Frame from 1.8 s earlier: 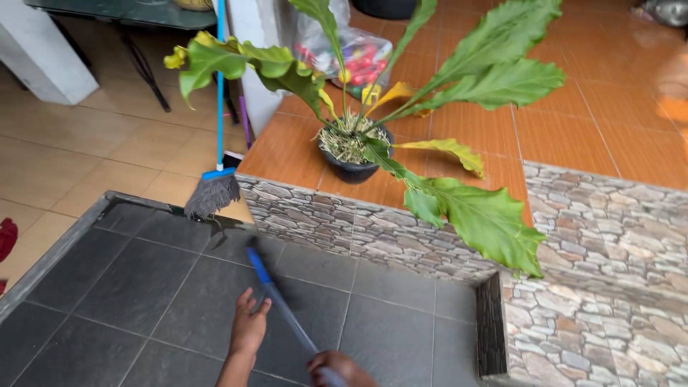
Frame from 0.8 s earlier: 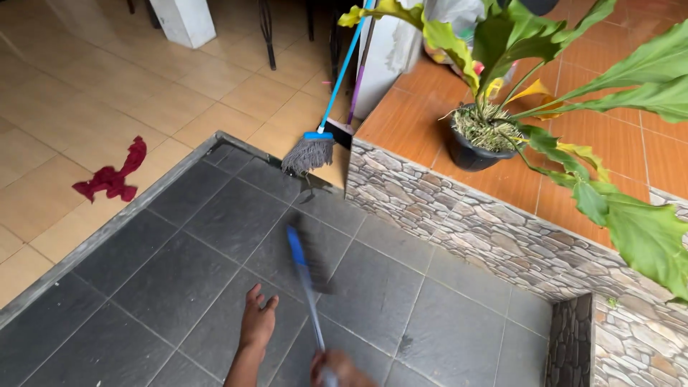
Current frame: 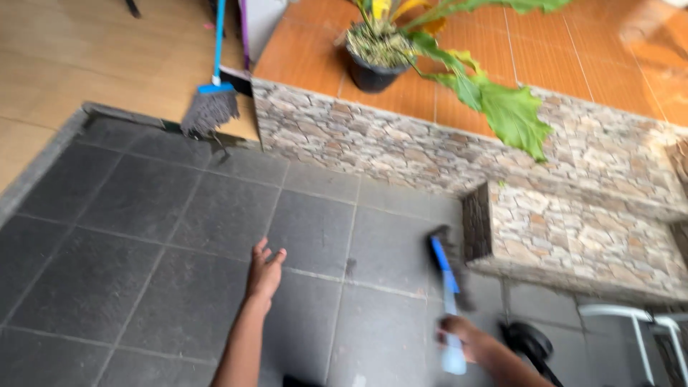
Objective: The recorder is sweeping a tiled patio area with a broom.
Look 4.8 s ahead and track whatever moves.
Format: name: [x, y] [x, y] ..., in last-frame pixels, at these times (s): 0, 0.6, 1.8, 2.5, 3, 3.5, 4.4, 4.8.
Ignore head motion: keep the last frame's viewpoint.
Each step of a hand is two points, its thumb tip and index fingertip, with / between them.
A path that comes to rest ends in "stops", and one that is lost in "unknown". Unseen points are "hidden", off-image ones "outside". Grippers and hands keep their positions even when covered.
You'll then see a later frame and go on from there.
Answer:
blue broom with black bristles: [449, 299] [362, 311] [417, 338] outside outside outside outside outside
left hand: [281, 251]/[263, 239] [337, 268]/[322, 250] [347, 327]/[336, 303] outside outside outside outside outside
right hand: [436, 325]/[435, 323] [409, 348]/[407, 352] outside outside outside outside outside outside

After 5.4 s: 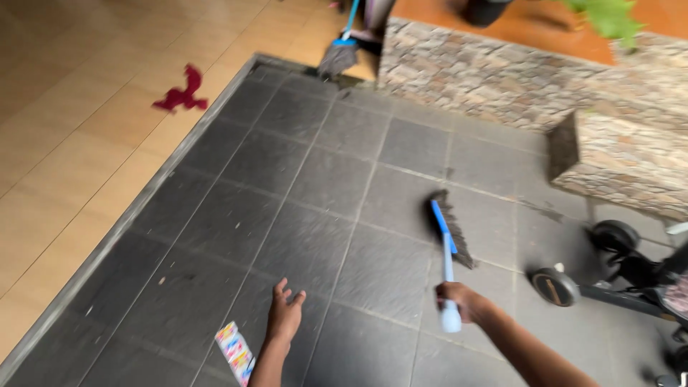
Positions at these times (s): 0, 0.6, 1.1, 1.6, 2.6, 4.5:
blue broom with black bristles: [448, 263] [302, 249] [416, 200] [321, 219] [302, 210] hidden
left hand: [301, 294]/[283, 281] [273, 239]/[256, 229] [287, 240]/[269, 236] [313, 179]/[295, 174] [303, 175]/[289, 169] [394, 102]/[385, 97]
right hand: [435, 297]/[440, 300] [364, 260]/[353, 265] [416, 228]/[411, 226] [360, 226]/[361, 226] [323, 228]/[320, 230] unknown

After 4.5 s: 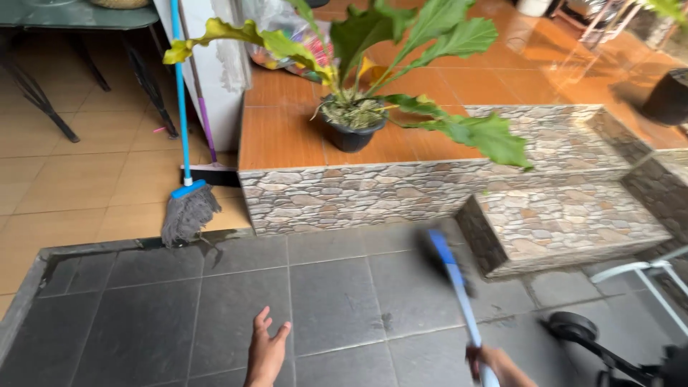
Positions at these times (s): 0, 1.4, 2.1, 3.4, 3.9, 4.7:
blue broom with black bristles: hidden [511, 351] [250, 352] [106, 368] outside outside
left hand: [286, 321]/[263, 305] outside/[286, 370] outside outside outside outside

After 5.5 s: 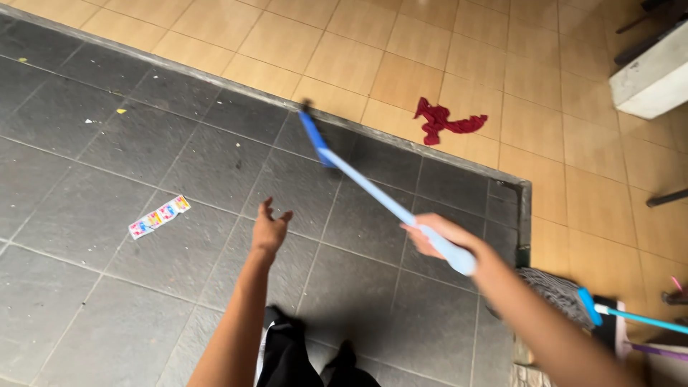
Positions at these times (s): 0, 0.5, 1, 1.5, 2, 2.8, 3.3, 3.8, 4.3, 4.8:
blue broom with black bristles: [372, 189] [340, 270] [136, 215] [135, 276] [111, 205] [188, 137] [289, 78] [254, 93] [219, 36] [202, 37]
left hand: [287, 212]/[266, 197] [224, 239]/[200, 225] [117, 258]/[88, 248] [92, 268]/[62, 264] [111, 254]/[82, 250] [165, 148]/[139, 147] [218, 97]/[196, 93] [208, 87]/[187, 83] [192, 70]/[172, 65] [164, 58]/[144, 58]
right hand: [410, 223]/[406, 229] [320, 283]/[326, 285] [202, 231]/[193, 237] [137, 289]/[149, 292] [194, 201]/[179, 212] [191, 153]/[199, 154] [334, 85]/[334, 91] [246, 107]/[250, 107] [262, 51]/[271, 53] [205, 47]/[213, 47]

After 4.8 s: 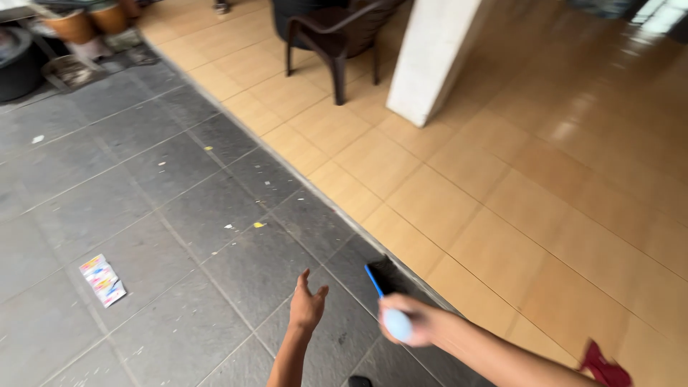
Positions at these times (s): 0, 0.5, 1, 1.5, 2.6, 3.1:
blue broom with black bristles: [382, 292] [275, 205] outside outside outside [7, 355]
left hand: [326, 286]/[305, 268] [253, 279]/[226, 275] outside outside outside outside
right hand: [380, 306]/[389, 313] [309, 248]/[312, 248] outside outside outside [52, 325]/[61, 321]

